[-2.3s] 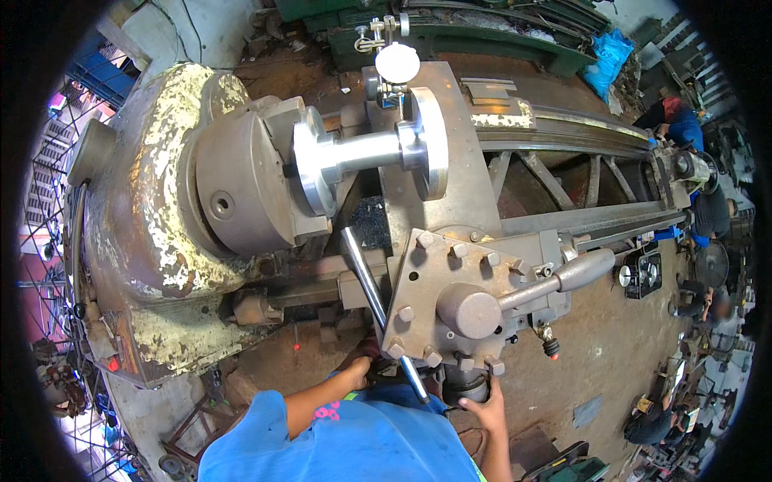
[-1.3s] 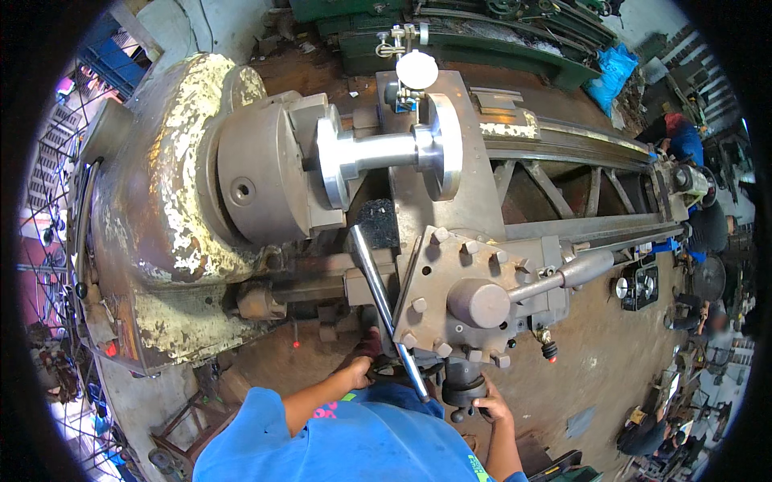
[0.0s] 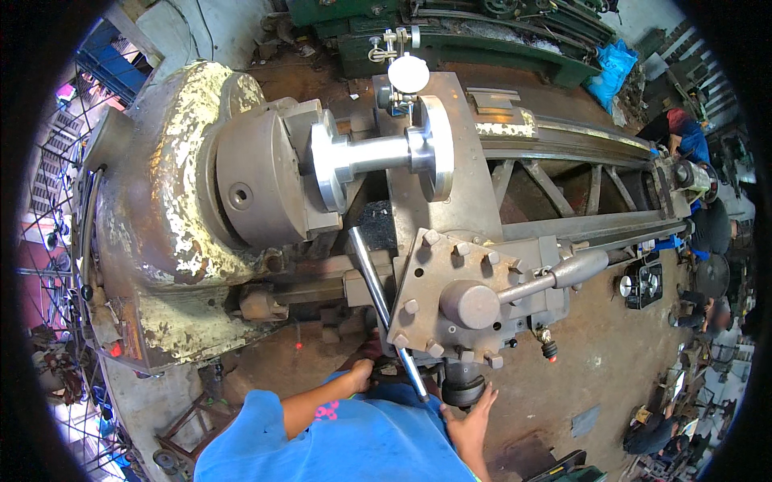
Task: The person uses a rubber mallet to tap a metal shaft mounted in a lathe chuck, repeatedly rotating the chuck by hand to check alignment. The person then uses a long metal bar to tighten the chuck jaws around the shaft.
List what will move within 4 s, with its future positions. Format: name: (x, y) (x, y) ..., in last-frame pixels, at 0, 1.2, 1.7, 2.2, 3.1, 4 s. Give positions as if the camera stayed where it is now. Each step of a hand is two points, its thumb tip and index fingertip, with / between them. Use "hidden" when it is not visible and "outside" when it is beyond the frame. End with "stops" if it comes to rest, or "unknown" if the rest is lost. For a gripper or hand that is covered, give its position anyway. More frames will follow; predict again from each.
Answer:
left hand: (372, 360)/(379, 361) (377, 358)/(385, 359) (375, 359)/(382, 360) (374, 358)/(381, 360) (374, 361)/(382, 361) (362, 357)/(355, 356)
right hand: (443, 407)/(491, 384) (429, 410)/(489, 377) (442, 398)/(493, 365) (450, 403)/(490, 361) (447, 403)/(496, 363) (445, 398)/(489, 364)

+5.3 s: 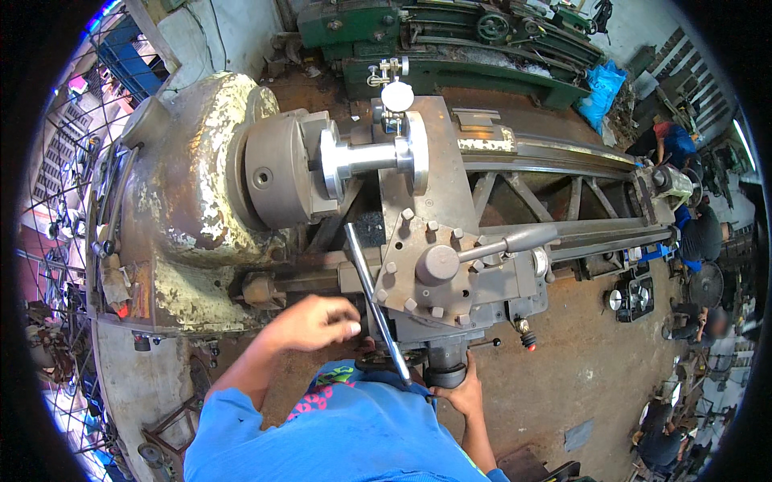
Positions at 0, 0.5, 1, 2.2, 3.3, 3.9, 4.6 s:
rubber mallet: hidden hidden hidden hidden outside outside (589, 457)
left hand: (355, 330)/(356, 324) (324, 232)/(322, 216) (332, 114)/(323, 109) (333, 276)/(329, 258) (439, 439)/(443, 424) (461, 460)/(459, 453) outside/(347, 476)
right hand: (431, 391)/(473, 352) (462, 385)/(444, 372) (487, 374)/(493, 343) (501, 354)/(512, 340) outside outside (548, 469)/(543, 470)

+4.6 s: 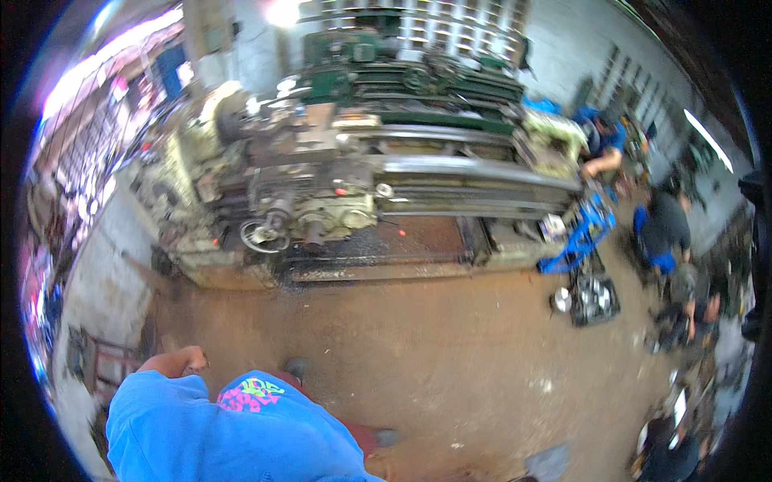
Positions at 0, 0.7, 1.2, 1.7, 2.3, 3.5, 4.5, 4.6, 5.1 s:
rubber mallet: (506, 414) (466, 229) (361, 55) (342, 80) (337, 84) (328, 81) (331, 81) (330, 81) (319, 86)
left hand: (206, 368)/(202, 364) (225, 229)/(228, 221) (222, 117)/(222, 114) (260, 95)/(260, 98) (248, 133)/(248, 123) (255, 107)/(256, 96) stops
right hand: (478, 476)/(473, 481) (459, 207)/(444, 218) (325, 52)/(328, 59) (325, 79)/(335, 80) (323, 82)/(331, 82) (312, 80)/(321, 78) (318, 80)/(327, 80) (316, 80)/(326, 81) (309, 83)/(316, 84)

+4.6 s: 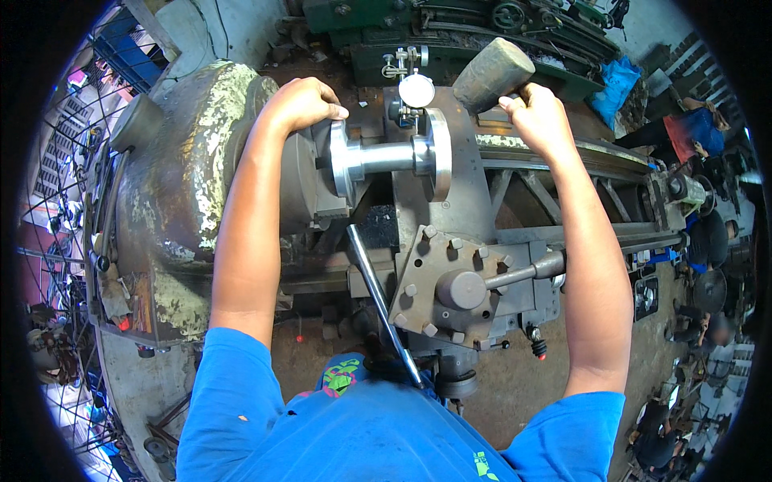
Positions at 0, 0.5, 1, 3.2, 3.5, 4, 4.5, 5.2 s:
rubber mallet: (495, 77) (478, 88) (468, 85) (525, 73) (507, 93) (507, 93) (505, 96) (502, 99)
lathe chuck: (302, 169) (303, 174) (302, 180) (289, 156) (290, 167) (293, 167) (292, 163) (300, 170)
left hand: (338, 116)/(335, 107) (340, 135)/(329, 114) (340, 139)/(331, 116) (342, 166)/(332, 144) (362, 268)/(359, 242) (334, 250)/(335, 240) (310, 209)/(315, 201) (343, 108)/(328, 94)
right hand: (502, 99)/(514, 98) (492, 109)/(502, 109) (486, 110)/(494, 105) (524, 91)/(536, 98) (513, 112)/(525, 115) (514, 112)/(526, 115) unknown

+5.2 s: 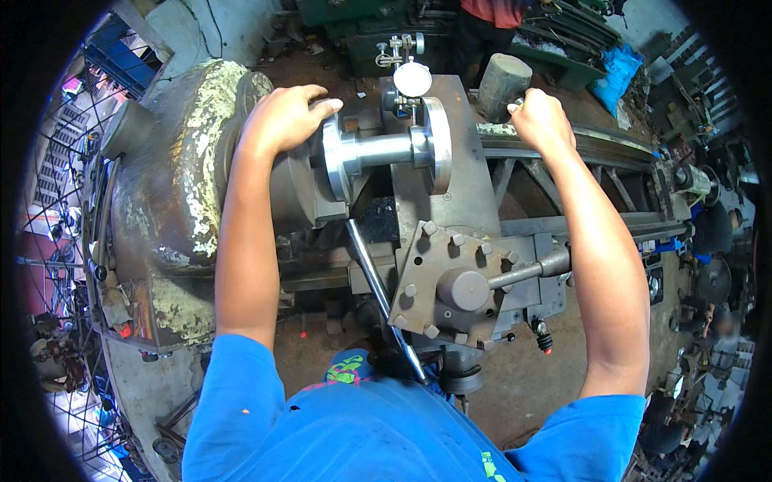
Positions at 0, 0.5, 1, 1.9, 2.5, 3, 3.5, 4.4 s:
rubber mallet: (503, 87) (503, 85) (504, 86) (502, 89) (504, 88) (504, 102) (507, 88) (505, 84)
lathe chuck: (296, 166) (283, 158) (283, 166) (283, 166) (283, 166) (283, 166) (283, 166) (279, 159)
left hand: (335, 101)/(320, 87) (335, 193)/(320, 166) (361, 295)/(363, 281) (358, 285)/(357, 277) (373, 297)/(363, 299) (399, 323)/(396, 312) (388, 327)/(384, 319) (332, 198)/(326, 173)
right hand: (513, 106)/(526, 107) (512, 104)/(526, 104) (512, 105)/(526, 106) (512, 106)/(526, 107) (510, 102)/(530, 103) (524, 100)/(542, 99) (515, 104)/(533, 104) (513, 102)/(531, 103)

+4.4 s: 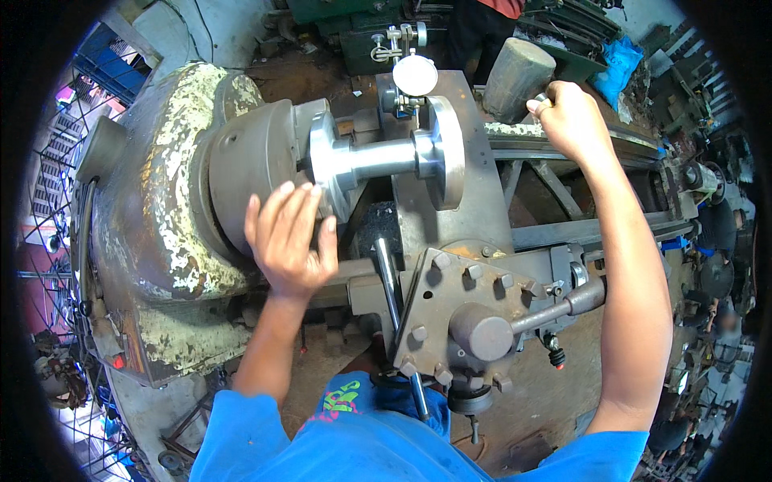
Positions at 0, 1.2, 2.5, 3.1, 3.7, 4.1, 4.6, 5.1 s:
rubber mallet: (519, 81) (516, 85) (499, 64) (492, 65) (484, 69) (515, 30) (523, 23) (510, 39)
lathe chuck: (265, 171) (271, 180) (266, 166) (280, 178) (286, 180) stops
left hand: (325, 219)/(316, 190) (296, 139)/(291, 106) (321, 214)/(312, 176) (318, 103)/(313, 100) (311, 106)/(309, 96) stops
right hand: (529, 101)/(548, 102) (528, 105)/(547, 105) (515, 84)/(530, 85) (509, 87)/(526, 89) (505, 89)/(519, 92) (521, 64)/(529, 63) (540, 56)/(543, 54) (529, 66)/(535, 66)

